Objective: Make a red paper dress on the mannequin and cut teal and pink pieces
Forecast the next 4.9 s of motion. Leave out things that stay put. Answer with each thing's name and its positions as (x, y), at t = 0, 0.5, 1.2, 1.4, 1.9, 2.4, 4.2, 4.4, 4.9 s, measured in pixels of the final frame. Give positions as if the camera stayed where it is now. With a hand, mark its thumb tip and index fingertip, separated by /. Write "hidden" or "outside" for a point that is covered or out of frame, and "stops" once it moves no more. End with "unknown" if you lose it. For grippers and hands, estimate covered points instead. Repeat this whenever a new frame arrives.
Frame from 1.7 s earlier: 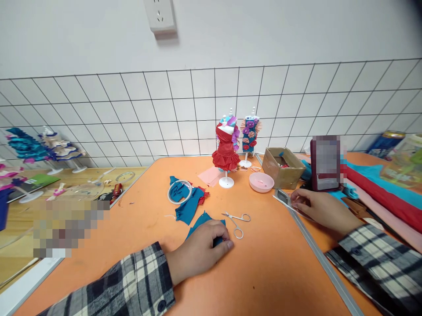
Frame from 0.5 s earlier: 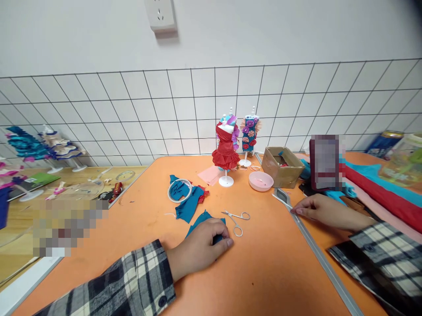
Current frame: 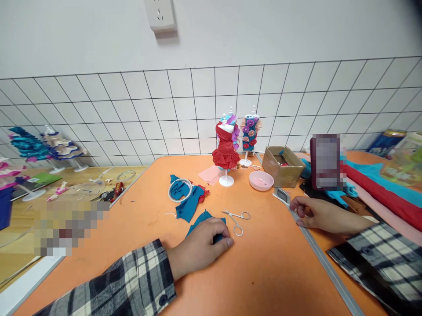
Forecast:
right hand: (297, 221)/(293, 212) (286, 206)/(287, 205) (287, 210)/(288, 208) (286, 207)/(290, 209) (288, 208)/(289, 199) (293, 217)/(288, 216) (296, 215)/(295, 219) unknown

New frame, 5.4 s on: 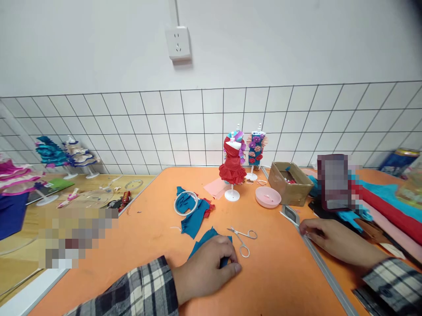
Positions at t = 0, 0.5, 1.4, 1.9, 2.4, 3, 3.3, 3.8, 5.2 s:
teal fabric square: (210, 239) (210, 239) (221, 264) (221, 262) (221, 260) (222, 256) (224, 258) (223, 259) (218, 246)
left hand: (239, 267)/(236, 271) (239, 269)/(236, 273) (237, 255)/(233, 261) (238, 260)/(235, 265) (239, 262)/(235, 268) (251, 260)/(253, 254) (251, 257)/(248, 262) (245, 259)/(244, 266) (246, 277)/(245, 281)

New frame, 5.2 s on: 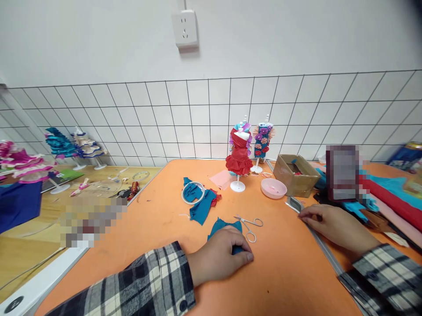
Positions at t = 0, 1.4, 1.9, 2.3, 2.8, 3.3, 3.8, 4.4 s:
right hand: (304, 217)/(300, 218) (309, 221)/(300, 220) (306, 219)/(300, 214) (305, 220)/(304, 224) (302, 217)/(301, 222) (301, 214)/(292, 212) (308, 212)/(300, 207) (309, 221)/(305, 220)

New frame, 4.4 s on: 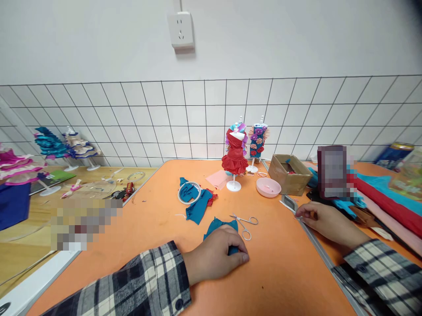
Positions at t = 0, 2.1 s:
right hand: (302, 218)/(298, 217) (309, 201)/(302, 193)

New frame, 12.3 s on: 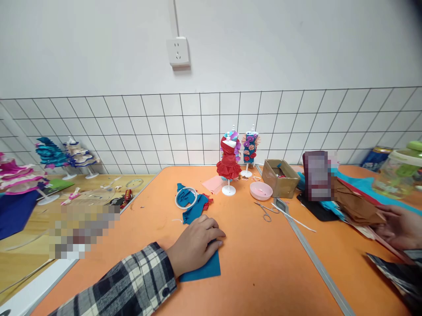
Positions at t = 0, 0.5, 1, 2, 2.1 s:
teal fabric square: (204, 262) (201, 253) (228, 244) stops
folded pale pink piece: hidden hidden (251, 214) (230, 220) (230, 220)
left hand: (222, 241)/(226, 240) (207, 251)/(211, 243) (215, 215)/(214, 205) (222, 245)/(227, 235) (221, 243)/(228, 233)

